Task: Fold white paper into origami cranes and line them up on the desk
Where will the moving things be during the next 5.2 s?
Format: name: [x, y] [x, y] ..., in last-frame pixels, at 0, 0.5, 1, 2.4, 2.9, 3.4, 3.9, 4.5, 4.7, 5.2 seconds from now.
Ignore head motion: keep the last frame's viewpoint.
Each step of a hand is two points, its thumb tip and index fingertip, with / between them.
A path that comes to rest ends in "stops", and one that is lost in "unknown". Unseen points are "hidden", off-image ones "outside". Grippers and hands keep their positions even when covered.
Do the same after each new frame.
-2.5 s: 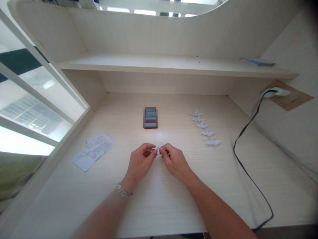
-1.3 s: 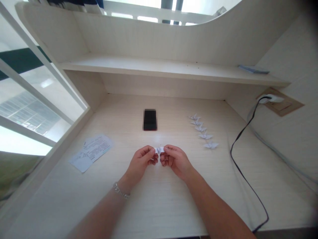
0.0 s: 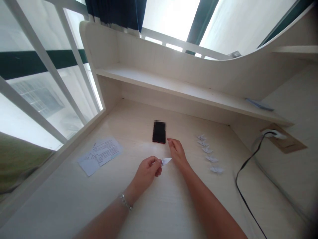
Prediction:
white origami crane: [164, 161] [165, 163] [173, 172] [175, 169] stops
left hand: [162, 161]/[162, 168] [161, 161]/[162, 169] [171, 172]/[170, 179] [170, 166]/[171, 174] [170, 166]/[170, 174] [171, 167]/[171, 175] [172, 168]/[172, 175] [171, 166]/[169, 174] stops
right hand: [170, 143]/[167, 141] [176, 140]/[168, 145] [174, 173]/[174, 179] [180, 168]/[180, 174] [180, 167]/[179, 174] [186, 165]/[186, 177] [178, 164]/[178, 171] [179, 164]/[178, 171] stops

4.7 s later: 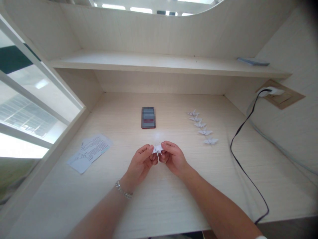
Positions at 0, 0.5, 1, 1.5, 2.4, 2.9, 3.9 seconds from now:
white origami crane: [158, 150] [158, 148] [162, 142] [161, 144] [156, 142] [160, 143] [159, 141]
left hand: [153, 147]/[153, 155] [152, 147]/[153, 156] [145, 144]/[147, 156] [145, 144]/[145, 151] [150, 145]/[149, 151] [154, 147]/[154, 151] [154, 148]/[155, 151]
right hand: [162, 144]/[164, 151] [164, 143]/[166, 150] [168, 140]/[170, 146] [167, 141]/[169, 147] [168, 137]/[166, 145] [168, 139]/[167, 145] [161, 147]/[162, 145]

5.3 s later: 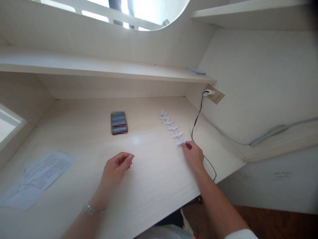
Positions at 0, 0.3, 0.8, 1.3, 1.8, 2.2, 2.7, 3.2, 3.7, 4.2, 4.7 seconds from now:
left hand: [134, 157]/[133, 160] [134, 157]/[134, 160] [134, 157]/[134, 160] [134, 157]/[133, 160] [134, 157]/[134, 160] [134, 157]/[134, 160] [136, 163]/[137, 164] [103, 164]/[102, 162] [46, 174]/[28, 174] [46, 175]/[28, 171] [36, 177]/[36, 179]
right hand: [185, 144]/[185, 144] [184, 144]/[185, 144] [184, 144]/[185, 143] [184, 144]/[185, 143] [185, 144]/[185, 144] [184, 144]/[185, 143] [157, 157]/[157, 158] [144, 152]/[143, 153] [143, 154]/[144, 156] stops

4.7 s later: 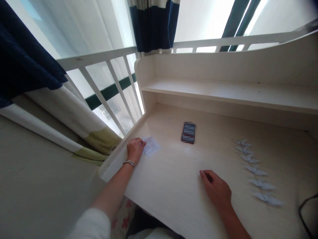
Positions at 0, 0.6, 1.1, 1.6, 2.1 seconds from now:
white paper square with writing: [150, 145] [151, 144] [182, 173] [193, 179] [192, 176]
left hand: [145, 143]/[144, 143] [144, 142]/[144, 141] [173, 169]/[171, 171] [169, 183]/[166, 174] [186, 183]/[189, 182]
right hand: [203, 172]/[202, 174] [204, 168]/[204, 170] [196, 170]/[192, 166] [201, 176]/[195, 175] [210, 175]/[210, 167]

